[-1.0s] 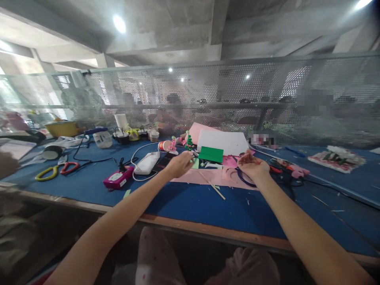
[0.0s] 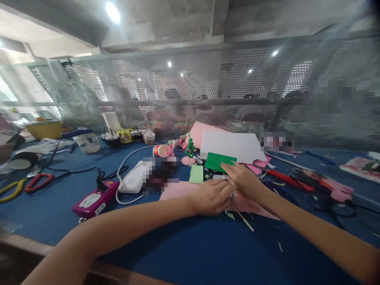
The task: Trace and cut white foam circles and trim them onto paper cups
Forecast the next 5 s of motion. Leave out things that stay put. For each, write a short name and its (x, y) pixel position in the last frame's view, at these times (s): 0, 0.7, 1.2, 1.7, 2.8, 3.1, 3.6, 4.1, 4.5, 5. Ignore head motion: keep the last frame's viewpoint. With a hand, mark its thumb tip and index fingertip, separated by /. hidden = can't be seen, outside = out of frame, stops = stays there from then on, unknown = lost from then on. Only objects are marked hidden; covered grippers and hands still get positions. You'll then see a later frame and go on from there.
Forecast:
folded green sheet: (220, 162) (220, 168) (203, 151) (207, 155) (224, 167) (231, 167) stops
thin wooden stick: (241, 216) (241, 216) (231, 210) (241, 214) (238, 194) hidden hidden hidden hidden hidden
left hand: (232, 198)/(238, 192) (209, 169)/(196, 153) (197, 155)/(179, 143) (200, 158)/(188, 146) (211, 174)/(207, 172) (222, 182)/(217, 178) (231, 201)/(220, 196) (225, 193)/(222, 195) (220, 190)/(219, 195) (224, 187)/(223, 195)
right hand: (228, 175)/(220, 167) (230, 186)/(221, 172) (226, 197)/(230, 196) (241, 204)/(238, 199) (244, 175)/(246, 176) (240, 177)/(240, 185) (226, 185)/(227, 197) (224, 181)/(229, 196) (230, 187)/(229, 200) (231, 185)/(231, 196)

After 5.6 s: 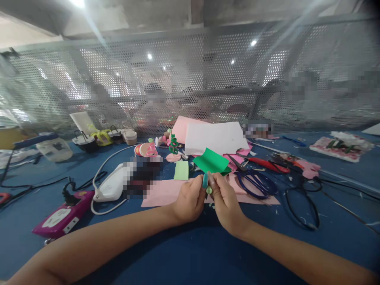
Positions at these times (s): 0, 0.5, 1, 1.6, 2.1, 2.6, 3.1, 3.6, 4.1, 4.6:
right hand: (210, 179)/(211, 191) (213, 180)/(210, 194) (206, 185)/(208, 196) (208, 185)/(209, 198) (206, 184)/(206, 194) (209, 182)/(211, 195) (211, 184)/(212, 197) (212, 185)/(212, 195) (212, 187)/(211, 199) (211, 184)/(215, 197)

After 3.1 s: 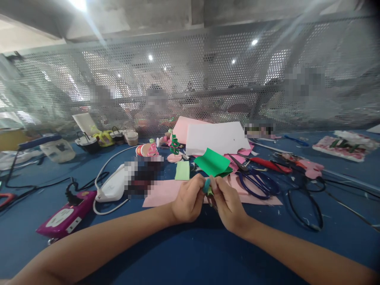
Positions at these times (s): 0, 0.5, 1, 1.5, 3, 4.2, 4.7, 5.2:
folded green sheet: (212, 162) (212, 162) (212, 162) (212, 162) (212, 164) (216, 155) (203, 167) (204, 171)
small light green paper roll: (210, 192) (209, 190) (208, 188) (208, 186) (196, 169) hidden hidden hidden
left hand: (205, 190)/(206, 197) (204, 183)/(207, 190) (205, 186)/(206, 194) (205, 181)/(206, 190) (196, 169)/(197, 167) (186, 170)/(186, 164) (196, 170)/(189, 152) (196, 166)/(193, 160)
right hand: (212, 185)/(213, 197) (213, 185)/(213, 195) (213, 188)/(212, 199) (212, 184)/(216, 198) (221, 168)/(223, 167) (234, 154)/(233, 153) (218, 164)/(213, 166) (202, 191)/(209, 158)

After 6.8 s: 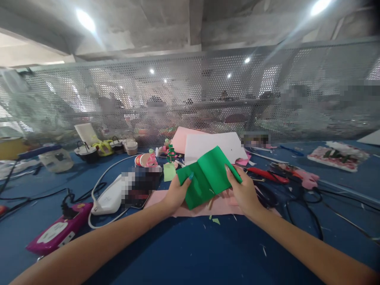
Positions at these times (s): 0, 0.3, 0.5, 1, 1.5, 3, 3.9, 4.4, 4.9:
folded green sheet: (207, 177) (207, 176) (215, 171) (202, 177) (204, 179) (201, 181) (208, 191) stops

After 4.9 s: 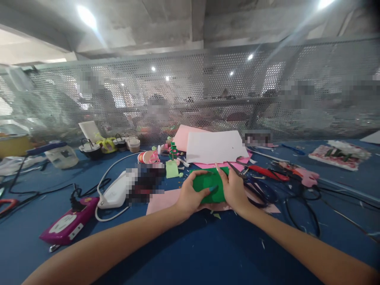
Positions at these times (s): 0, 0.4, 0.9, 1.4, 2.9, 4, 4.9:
folded green sheet: (210, 185) (200, 175) (195, 168) (180, 150) (203, 143) (204, 144) (206, 145)
blue-handled scissors: (256, 188) (251, 186) (247, 184) (228, 170) (236, 178) (238, 182) (239, 183)
left hand: (211, 190)/(207, 174) (197, 178)/(196, 163) (194, 174)/(188, 157) (180, 156)/(171, 140) (202, 151)/(194, 131) (205, 153)/(196, 133) (206, 154)/(199, 132)
right hand: (219, 168)/(226, 179) (225, 167)/(231, 169) (240, 185)/(246, 181) (221, 171)/(225, 176) (228, 172)/(228, 181) (222, 175)/(226, 179) (220, 175)/(230, 185)

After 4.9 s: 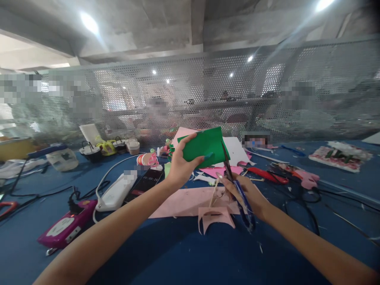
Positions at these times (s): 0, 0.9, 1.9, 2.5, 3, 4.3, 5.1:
folded green sheet: (203, 147) (204, 148) (205, 146) (204, 147) (204, 146) (208, 153) (210, 154)
left hand: (204, 157)/(196, 135) (204, 157)/(197, 135) (206, 156)/(197, 134) (206, 156)/(198, 134) (206, 155)/(197, 133) (210, 160)/(202, 137) (211, 162)/(204, 139)

